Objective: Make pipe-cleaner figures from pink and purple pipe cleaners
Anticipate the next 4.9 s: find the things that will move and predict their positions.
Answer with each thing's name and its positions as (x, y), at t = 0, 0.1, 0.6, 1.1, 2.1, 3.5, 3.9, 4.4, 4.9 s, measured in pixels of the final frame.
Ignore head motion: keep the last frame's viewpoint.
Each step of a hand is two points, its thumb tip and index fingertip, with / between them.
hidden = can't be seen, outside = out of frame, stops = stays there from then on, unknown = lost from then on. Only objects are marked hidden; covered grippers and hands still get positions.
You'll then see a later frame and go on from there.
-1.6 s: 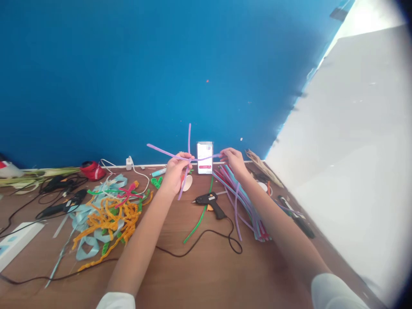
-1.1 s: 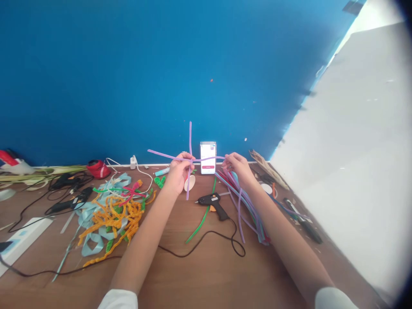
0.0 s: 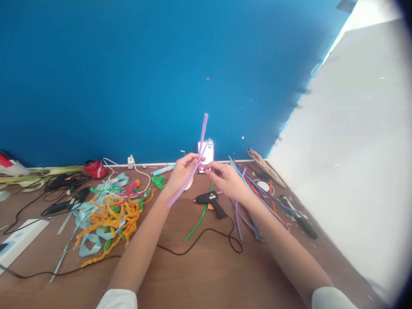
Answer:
purple pipe-cleaner figure: (200, 161) (201, 163) (203, 169) (204, 174) (200, 171) (208, 170) (209, 169) (207, 168) (202, 167)
left hand: (202, 159)/(205, 161) (203, 161)/(206, 164) (206, 170)/(203, 175) (207, 176)/(204, 182) (202, 167)/(206, 171) (213, 171)/(212, 181) (213, 169)/(213, 168) (211, 166)/(211, 168) (203, 165)/(203, 164)
right hand: (207, 171)/(203, 175) (208, 172)/(204, 176) (212, 177)/(209, 178) (212, 172)/(213, 174) (213, 170)/(214, 175) (217, 160)/(217, 168) (219, 160)/(219, 169) (215, 164)/(213, 172) (210, 171)/(204, 174)

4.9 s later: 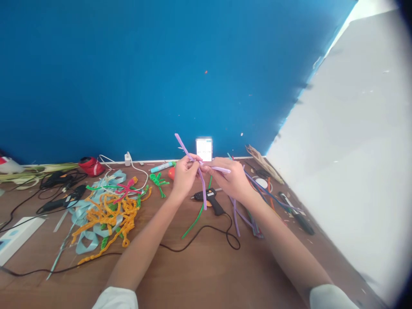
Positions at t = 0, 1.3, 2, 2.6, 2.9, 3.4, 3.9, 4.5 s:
purple pipe-cleaner figure: (199, 164) (205, 165) (206, 164) (201, 165) (199, 165) (209, 167) stops
left hand: (200, 162)/(201, 161) (208, 163)/(207, 166) (209, 164)/(207, 169) (205, 164)/(202, 170) (202, 162)/(198, 167) (211, 171)/(211, 169) (208, 171)/(206, 170) (209, 171)/(210, 170)
right hand: (207, 167)/(201, 171) (211, 166)/(207, 167) (210, 165)/(208, 169) (207, 166)/(209, 175) (206, 167)/(204, 172) (217, 159)/(215, 162) (218, 159)/(216, 162) (213, 169)/(213, 173)

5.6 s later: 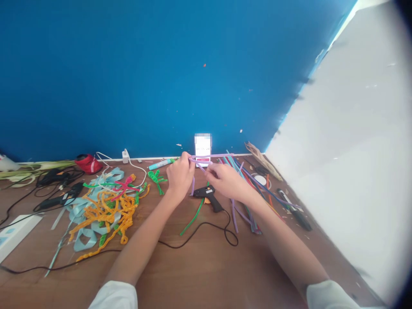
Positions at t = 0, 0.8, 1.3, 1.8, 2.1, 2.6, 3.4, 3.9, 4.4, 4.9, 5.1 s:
purple pipe-cleaner figure: (195, 161) (179, 153) (197, 160) (206, 161) (205, 164) (200, 169) (200, 164) (205, 163) (204, 163) (202, 162) (200, 159)
left hand: (190, 160)/(190, 159) (180, 153)/(181, 155) (200, 161)/(199, 159) (204, 165)/(208, 162) (199, 157)/(204, 159) (202, 169)/(207, 173) (200, 165)/(202, 171) (207, 164)/(205, 172) (204, 166)/(204, 172) (201, 162)/(199, 168) (198, 162)/(194, 167)
right hand: (208, 173)/(210, 180) (215, 171)/(218, 178) (210, 170)/(208, 168) (213, 168)/(214, 175) (211, 176)/(215, 182) (206, 175)/(217, 182) (212, 166)/(214, 174) (209, 162)/(207, 165) (209, 163)/(207, 168) (206, 164)/(206, 168) (206, 164)/(208, 171)

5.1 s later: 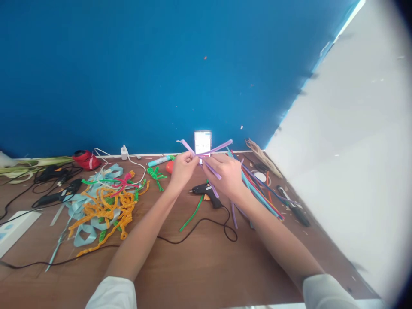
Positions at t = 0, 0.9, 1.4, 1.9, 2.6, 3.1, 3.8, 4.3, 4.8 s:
purple pipe-cleaner figure: (200, 156) (192, 155) (188, 152) (203, 156) (205, 157) stops
left hand: (198, 159)/(194, 164) (191, 156)/(191, 161) (188, 154)/(190, 158) (205, 161)/(205, 162) (207, 160)/(208, 163) (209, 160)/(207, 167) (207, 161)/(206, 168) (204, 162)/(202, 168) (203, 159)/(202, 167)
right hand: (206, 161)/(208, 168) (218, 150)/(219, 156) (217, 157)/(213, 154) (208, 156)/(204, 159) (210, 155)/(209, 162) (208, 159)/(206, 163) (210, 160)/(209, 164) (209, 161)/(207, 164) (208, 163)/(208, 168)

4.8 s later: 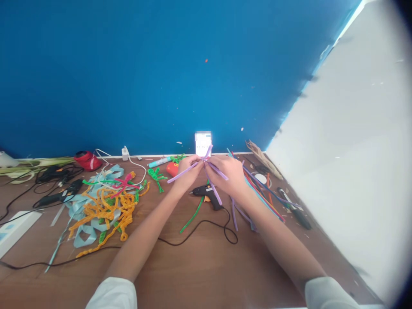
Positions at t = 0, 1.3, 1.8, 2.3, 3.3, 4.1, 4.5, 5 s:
purple pipe-cleaner figure: (204, 161) (196, 155) (202, 159) (206, 168) (205, 172) (210, 165) (213, 161) (205, 160)
left hand: (204, 161)/(203, 168) (194, 160)/(195, 164) (203, 163)/(202, 170) (209, 169)/(208, 174) (209, 174)/(206, 181) (212, 170)/(212, 175) (213, 163)/(210, 169) (207, 160)/(207, 166)
right hand: (209, 164)/(209, 169) (210, 163)/(215, 177) (216, 157)/(209, 158) (210, 168)/(203, 168) (206, 169)/(206, 173) (214, 164)/(213, 168) (212, 160)/(209, 163) (209, 161)/(211, 170)

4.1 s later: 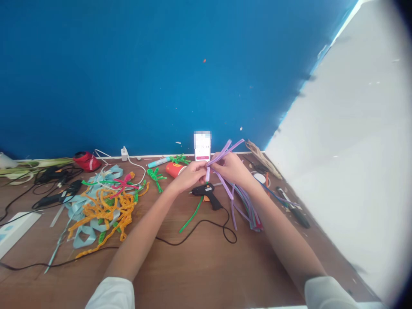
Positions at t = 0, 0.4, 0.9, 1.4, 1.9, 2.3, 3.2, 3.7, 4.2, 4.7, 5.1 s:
left hand: (211, 170)/(211, 175) (212, 163)/(209, 169) (206, 160)/(206, 165) (204, 162)/(203, 171) (205, 160)/(206, 164) (206, 163)/(206, 165) (210, 168)/(210, 170) (210, 163)/(211, 167) (211, 162)/(212, 168) (214, 167)/(213, 177) (214, 164)/(214, 174)
right hand: (212, 163)/(212, 168) (210, 159)/(208, 163) (207, 161)/(209, 170) (206, 161)/(205, 162) (208, 161)/(208, 165) (210, 161)/(209, 164) (211, 163)/(212, 167) stops

